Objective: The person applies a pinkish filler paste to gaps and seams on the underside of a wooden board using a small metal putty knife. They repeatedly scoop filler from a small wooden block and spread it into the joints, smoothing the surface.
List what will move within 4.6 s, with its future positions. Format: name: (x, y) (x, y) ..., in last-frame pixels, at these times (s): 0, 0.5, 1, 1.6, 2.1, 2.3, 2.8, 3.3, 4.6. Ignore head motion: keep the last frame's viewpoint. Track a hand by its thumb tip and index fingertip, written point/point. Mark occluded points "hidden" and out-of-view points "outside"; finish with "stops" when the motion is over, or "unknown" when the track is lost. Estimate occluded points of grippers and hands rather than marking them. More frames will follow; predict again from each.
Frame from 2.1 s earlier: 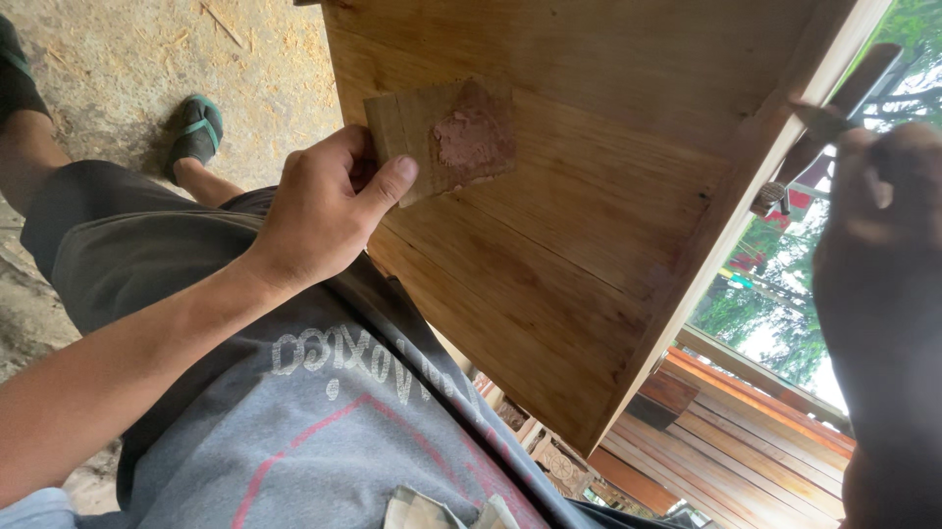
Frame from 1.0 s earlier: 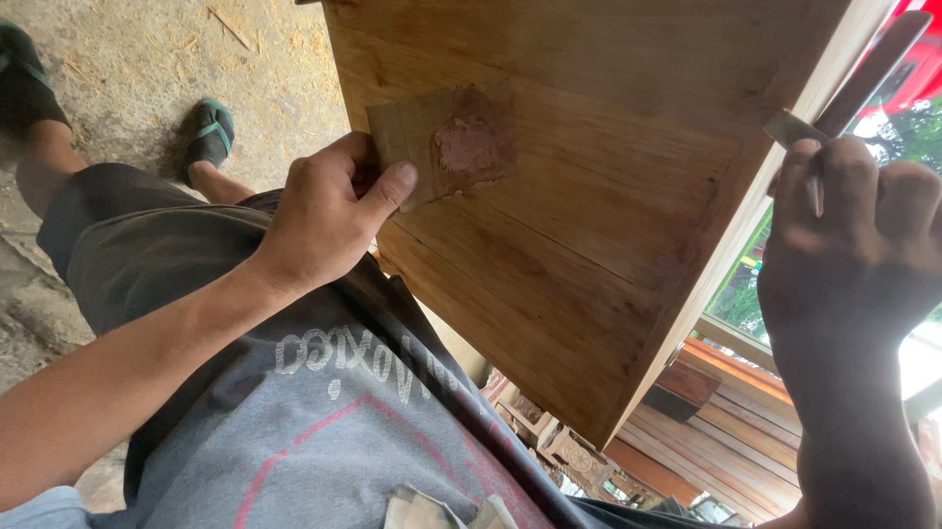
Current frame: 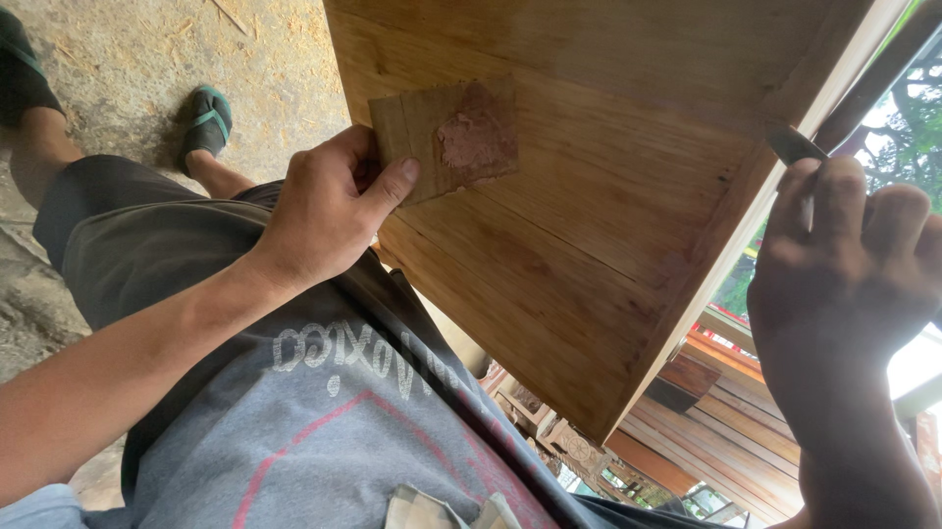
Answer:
small wooden block with pink filler: (445, 137) (443, 139) (439, 143) (433, 142) (438, 138) (436, 138) (430, 124) (424, 97) outside
small metal putty knife: (804, 153) (795, 162) (776, 174) (747, 188) (734, 190) (734, 180) (665, 186) (600, 205) (438, 138)
left hand: (417, 165)/(393, 178) (415, 167)/(392, 179) (410, 169)/(385, 185) (403, 166)/(377, 180) (406, 161)/(381, 170) (404, 157)/(380, 169) (391, 144)/(365, 161) (375, 124)/(361, 132) outside
right hand: (823, 214)/(824, 195) (814, 223)/(815, 208) (783, 224)/(788, 200) (701, 241)/(747, 199) (724, 236)/(730, 199) (718, 237)/(730, 200) (668, 224)/(673, 216) (602, 232)/(615, 209) (427, 165)/(445, 150)

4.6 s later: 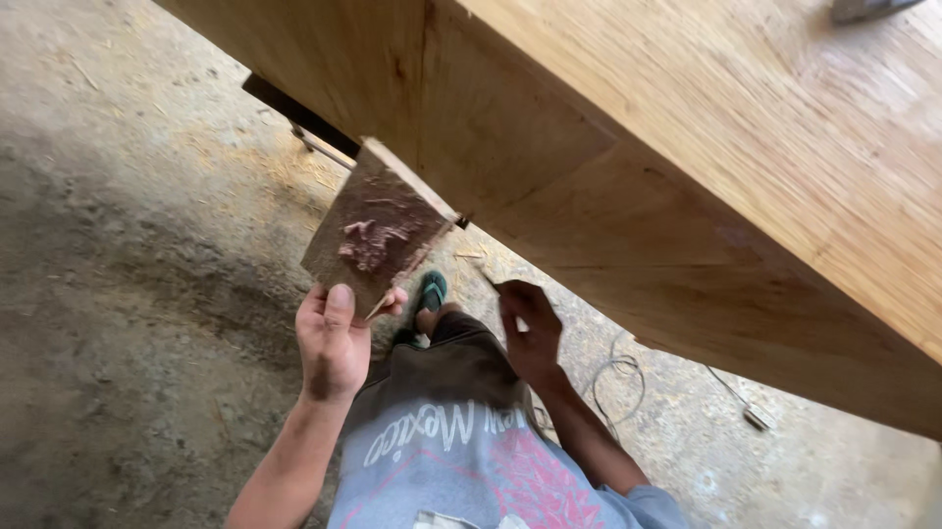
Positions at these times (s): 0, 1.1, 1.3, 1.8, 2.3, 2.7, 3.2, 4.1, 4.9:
small wooden block with pink filler: (377, 228) (355, 170) (346, 169) (330, 160) (328, 157) (325, 154) (347, 154) (390, 138) (400, 152)
small metal putty knife: (496, 287) (547, 183) (548, 171) (549, 150) (524, 137) (520, 113) (465, 180) (374, 181) (385, 207)
left hand: (343, 290)/(370, 272) (310, 153)/(314, 170) (304, 150)/(308, 168) (288, 138)/(291, 155) (290, 133)/(293, 151) (298, 135)/(299, 153) (300, 140)/(300, 145) (340, 139)/(343, 140) (351, 146)/(353, 152)
right hand: (504, 303)/(502, 290) (511, 189)/(535, 184) (512, 173)/(535, 170) (513, 153)/(538, 154) (499, 144)/(522, 141) (486, 119)/(507, 118) (453, 195)/(472, 186) (372, 207)/(382, 192) (384, 227)/(383, 220)

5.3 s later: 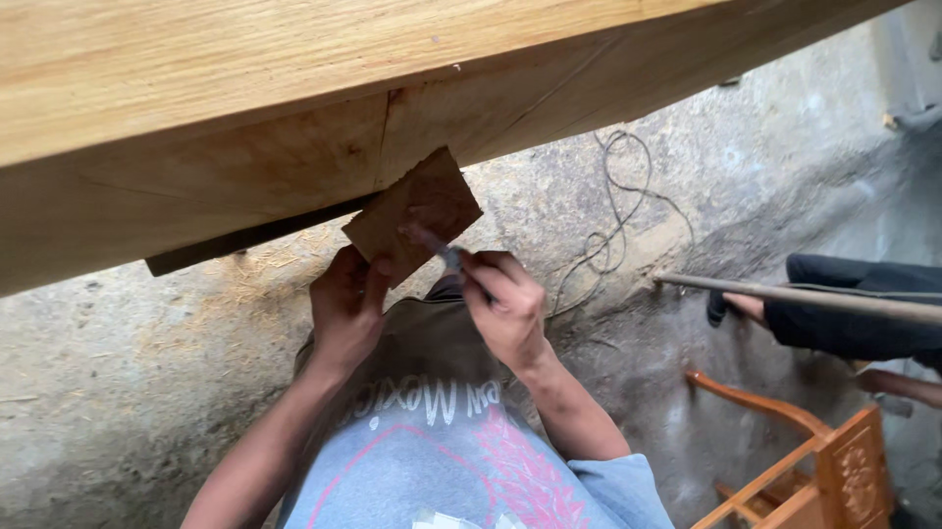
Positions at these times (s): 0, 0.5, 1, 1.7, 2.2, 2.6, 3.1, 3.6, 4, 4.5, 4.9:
small wooden block with pink filler: (412, 217) (482, 226) (504, 291) (612, 264) (614, 240) (607, 244) (608, 246) (616, 244) (618, 239) (615, 246) (607, 252)
small metal putty knife: (455, 260) (581, 221) (627, 169) outside outside outside outside (654, 42) (644, 3) outside outside
left hand: (386, 261)/(385, 259) (473, 271)/(465, 263) (512, 330)/(499, 323) (627, 288)/(616, 289) (634, 261)/(624, 258) (625, 265)/(618, 262) (627, 266)/(619, 266) (634, 263)/(625, 264) (636, 259)/(625, 259) (632, 265)/(622, 265) (624, 269)/(617, 270)
right hand: (468, 273)/(468, 259) (588, 228)/(589, 212) (643, 166)/(642, 161) outside outside outside outside (699, 28)/(686, 17) outside outside outside

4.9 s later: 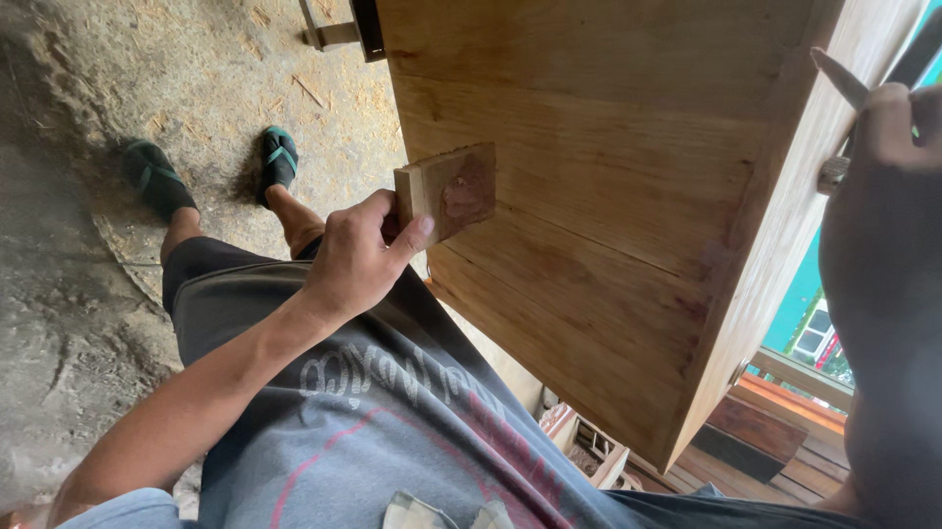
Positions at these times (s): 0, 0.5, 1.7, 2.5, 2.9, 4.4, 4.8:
small wooden block with pink filler: (446, 194) (455, 192) (459, 197) (469, 200) (466, 203) (468, 195) (473, 199)
small metal putty knife: (854, 91) (821, 114) (814, 107) (807, 134) (814, 147) (826, 103) (814, 136)
left hand: (430, 218)/(404, 223) (437, 217)/(412, 221) (441, 224)/(417, 227) (451, 225)/(425, 228) (445, 229)/(423, 228) (452, 221)/(428, 222) (455, 225)/(429, 227)
right hand: (870, 148)/(876, 142) (836, 173)/(833, 162) (832, 177)/(832, 136) (822, 200)/(820, 164) (823, 194)/(833, 198) (849, 157)/(846, 126) (838, 192)/(833, 163)

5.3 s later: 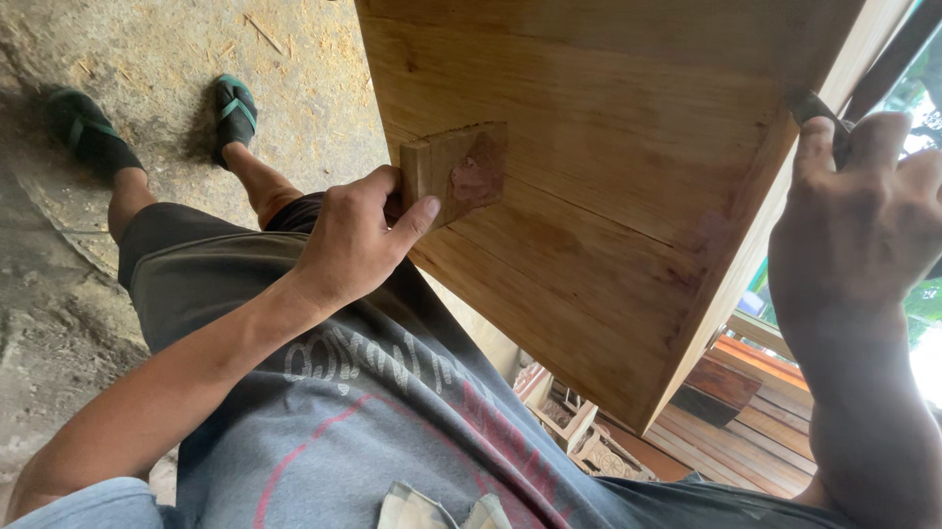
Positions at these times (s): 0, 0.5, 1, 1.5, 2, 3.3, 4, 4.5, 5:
small wooden block with pink filler: (455, 173) (453, 173) (452, 140) (474, 99) outside outside outside outside outside
small metal putty knife: (824, 119) (892, 32) (780, 189) (505, 188) (511, 136) (644, 44) (668, 11) (659, 26) outside
left hand: (435, 204)/(409, 207) (433, 203)/(404, 207) (421, 172)/(405, 176) (399, 138)/(413, 146) outside outside outside outside outside
right hand: (843, 168)/(836, 131) (903, 107)/(876, 110) (800, 228)/(806, 210) (497, 218)/(516, 206) (506, 153)/(519, 139) outside/(655, 20) outside/(667, 15) outside/(662, 24) outside

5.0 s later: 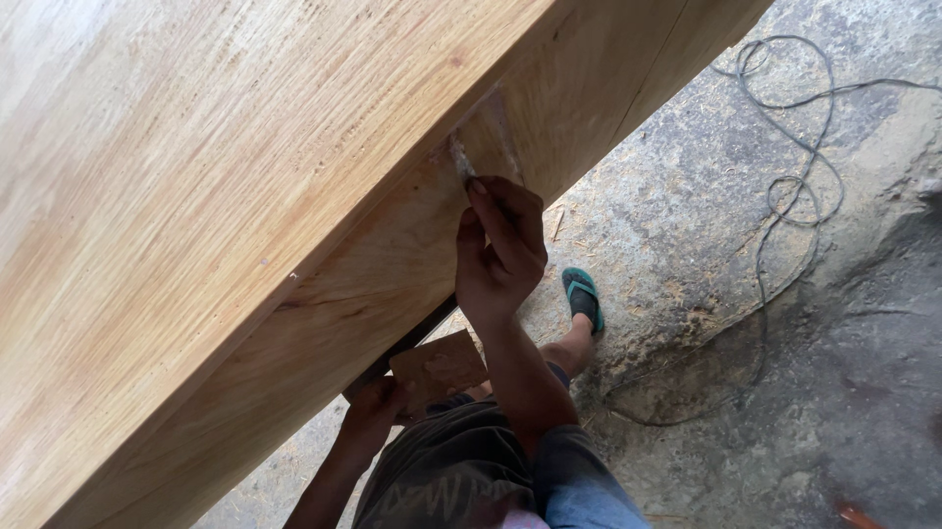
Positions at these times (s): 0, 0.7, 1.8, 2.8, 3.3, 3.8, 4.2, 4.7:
small wooden block with pink filler: (437, 372) (429, 378) (415, 385) (419, 380) (414, 387) (426, 377) stops
small metal putty knife: (467, 172) (447, 211) (432, 201) (449, 207) (420, 210) (441, 234) (445, 207) (452, 194)
right hand: (473, 211)/(473, 187) (448, 239)/(459, 206) (414, 243)/(432, 212) (436, 246)/(451, 215) (405, 260)/(417, 219) (443, 258)/(444, 224) (454, 239)/(456, 211) (448, 242)/(461, 212)

